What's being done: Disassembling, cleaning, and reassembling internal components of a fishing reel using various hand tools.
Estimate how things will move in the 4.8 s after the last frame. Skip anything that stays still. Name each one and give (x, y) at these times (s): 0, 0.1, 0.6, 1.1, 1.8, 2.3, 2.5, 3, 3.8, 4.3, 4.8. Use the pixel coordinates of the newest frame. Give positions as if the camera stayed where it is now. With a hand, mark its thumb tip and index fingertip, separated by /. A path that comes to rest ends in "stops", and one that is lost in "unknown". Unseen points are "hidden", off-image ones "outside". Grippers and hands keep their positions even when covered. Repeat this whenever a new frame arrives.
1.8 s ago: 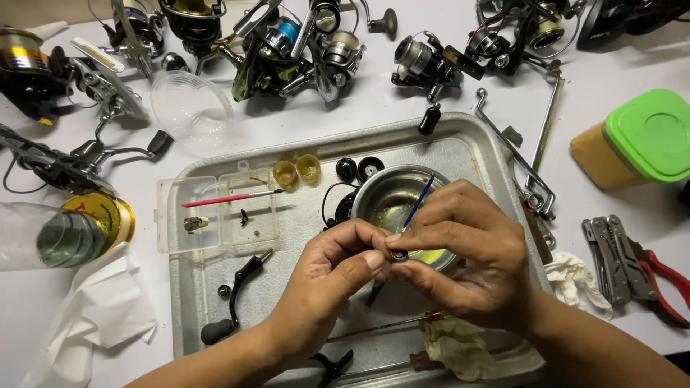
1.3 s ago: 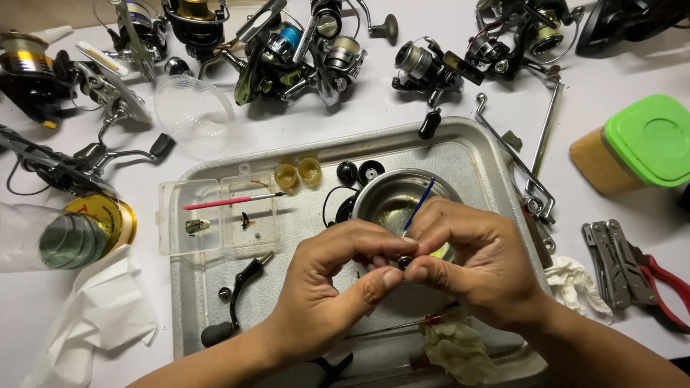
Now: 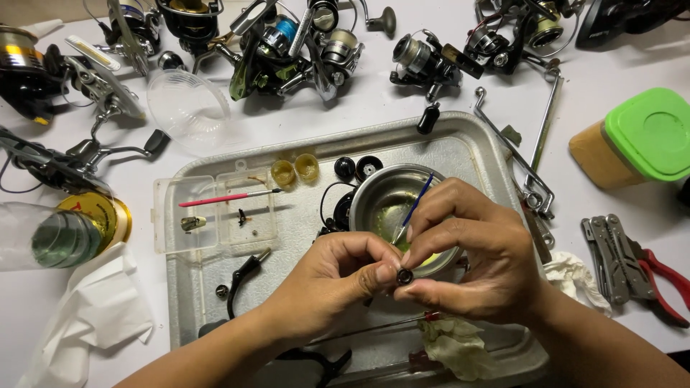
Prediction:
small metal ball bearing: (404, 276) (404, 273) (399, 265) (400, 264) hidden hidden hidden (399, 255) hidden hidden hidden
left hand: (393, 270)/(399, 276) (393, 267)/(395, 278) (389, 261)/(399, 265) (391, 260)/(390, 267) (386, 265)/(381, 263) (389, 270)/(386, 265) (392, 270)/(390, 265) (389, 254)/(400, 250) (385, 259)/(380, 258) (389, 263)/(383, 258) (383, 254)/(378, 252)
right hand: (398, 292)/(405, 263) (399, 288)/(402, 259) (392, 279)/(398, 254) (391, 280)/(399, 254) (385, 266)/(383, 250) (386, 270)/(400, 264) (393, 271)/(394, 254) (401, 264)/(397, 240) (383, 253)/(380, 242) (382, 259)/(382, 246) (383, 250)/(393, 239)

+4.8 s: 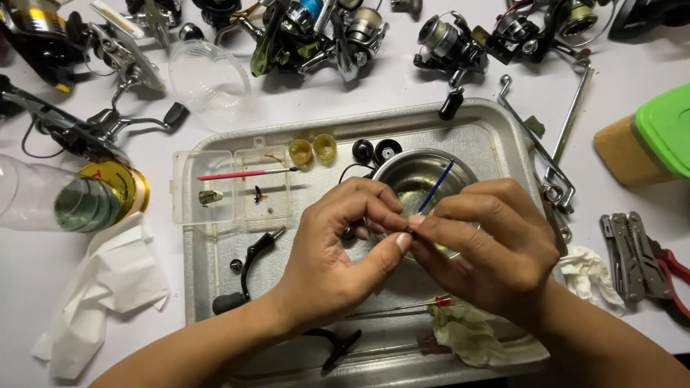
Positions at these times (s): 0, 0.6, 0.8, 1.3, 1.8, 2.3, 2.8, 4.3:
crumpled stained yellowish tissue: (467, 333) (467, 333) (467, 333) (467, 333) (467, 333) (467, 333) (467, 333) (337, 260)
left hand: (406, 237)/(402, 234) (358, 187)/(348, 161) (361, 193)/(351, 171) (350, 186)/(347, 178) (356, 192)/(368, 152) (359, 196)/(353, 198) (384, 239)/(414, 238) (313, 252)/(329, 257)
right hand: (407, 232)/(418, 221) (438, 197)/(443, 194) (428, 197)/(437, 190) (424, 202)/(448, 204) (425, 229)/(428, 189) (432, 202)/(436, 184) (456, 189)/(466, 180) (357, 322)/(343, 296)

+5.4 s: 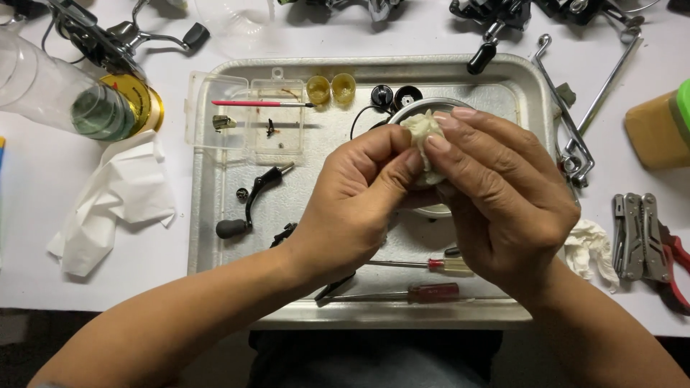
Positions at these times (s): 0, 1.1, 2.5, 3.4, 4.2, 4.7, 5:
small metal ball bearing: hidden hidden hidden hidden (344, 242) (359, 232) (381, 262)
crumpled stained yellowish tissue: (424, 140) (422, 163) (450, 265) stops
red-handled needle-nose pliers: (674, 261) (674, 261) (674, 261) (674, 261) (682, 263) outside (541, 307)
left hand: (422, 157)/(424, 177) (407, 166)/(427, 176) (375, 228)/(374, 237) (321, 231)/(324, 221) (357, 261)/(345, 236) (351, 241)/(357, 229) (388, 279)/(378, 256)
right hand: (444, 170)/(433, 143) (429, 179)/(423, 151) (515, 177)/(530, 186) outside (656, 293)/(683, 261) outside (529, 329)/(554, 322)

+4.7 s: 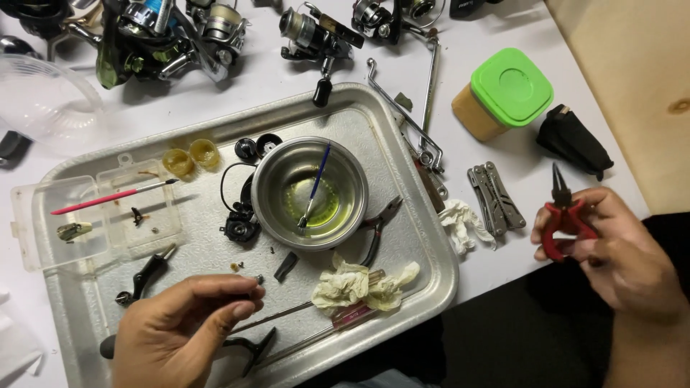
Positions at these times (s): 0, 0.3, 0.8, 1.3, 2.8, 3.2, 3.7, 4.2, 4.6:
small metal ball bearing: (257, 293) (280, 319) (303, 354) (318, 349) (314, 337) (316, 324) (317, 308) (296, 335) (306, 356)
red-handled needle-nose pliers: (564, 213) (432, 298) (358, 342) (364, 339) (354, 351) (354, 341) (341, 336) (297, 348) (292, 356)
left hand: (251, 306)/(253, 291) (290, 334)/(276, 314) outside/(280, 358) (309, 380)/(304, 345) (302, 356)/(311, 334) (294, 361)/(314, 343) (287, 332)/(314, 285) (293, 350)/(315, 340) (317, 349)/(299, 321)
right hand: (575, 255)/(575, 207) (428, 323)/(444, 308) (339, 364)/(362, 352) (350, 361)/(371, 347) (336, 383)/(356, 360) (335, 359)/(348, 346) (328, 375)/(354, 338) (359, 334)/(351, 287) (294, 386)/(281, 352)

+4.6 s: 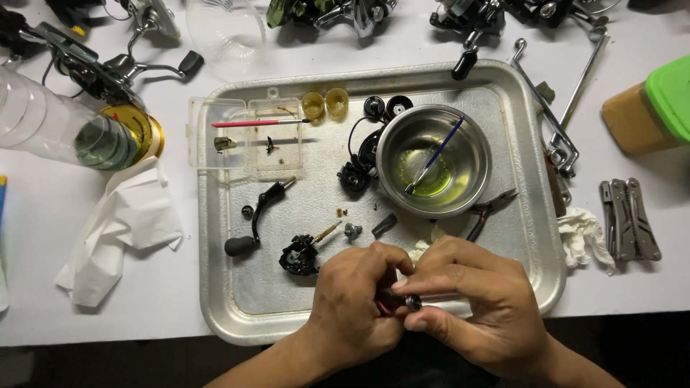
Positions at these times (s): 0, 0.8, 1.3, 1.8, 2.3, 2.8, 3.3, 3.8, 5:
small metal ball bearing: (413, 302) (401, 311) (416, 293) (429, 278) (442, 263) (450, 268) (447, 275) (448, 278) hidden
red-handled needle-nose pliers: (388, 301) (385, 309) (390, 290) (401, 269) (405, 265) (412, 268) (418, 276) stops
left hand: (414, 302)/(406, 271) (422, 318)/(393, 281) (386, 286)/(391, 259) (373, 254)/(373, 267) (374, 248)/(370, 264) (368, 243)/(372, 267) (381, 250)/(375, 274) (374, 255)/(374, 276) (378, 246)/(378, 270)
right hand: (407, 321)/(398, 288) (396, 327)/(390, 299) (410, 296)/(406, 287) (430, 286)/(445, 269) (432, 287)/(453, 270) (441, 281)/(447, 256) (443, 284)/(438, 263) (437, 284)/(438, 267) (444, 288)/(436, 269)

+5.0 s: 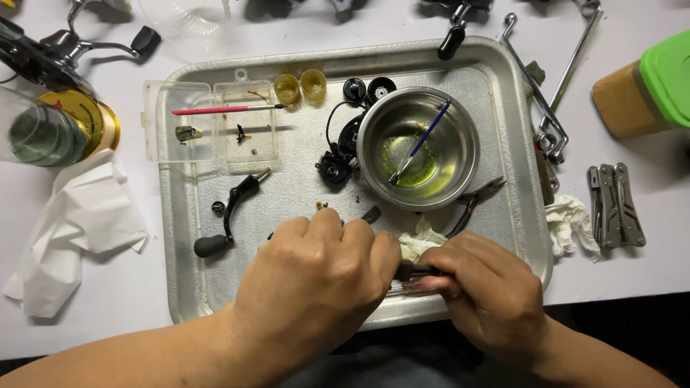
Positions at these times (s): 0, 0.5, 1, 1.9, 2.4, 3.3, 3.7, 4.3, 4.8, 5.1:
small metal ball bearing: hidden hidden (428, 260) hidden hidden hidden (442, 262) (417, 280) (396, 295) (397, 290)
red-handled needle-nose pliers: (403, 271) (403, 268) (396, 261) (405, 266) (398, 266) (428, 276) (411, 265) (365, 283) stops
left hand: (359, 242)/(359, 268) (360, 241)/(357, 266) (351, 236)/(350, 265) (361, 235)/(354, 270) (352, 241)/(354, 267) (385, 245)/(375, 281) (367, 231)/(361, 265) (358, 283)/(379, 284) (369, 287)/(360, 291) (379, 294)/(365, 293)
right hand: (430, 286)/(422, 264) (420, 281)/(416, 254) (423, 268)/(418, 250) (433, 268)/(422, 282) (421, 274)/(429, 253) (439, 289)/(431, 265) (443, 273)/(424, 262) (396, 309)/(388, 276) (382, 314)/(384, 281) (371, 306)/(423, 304)

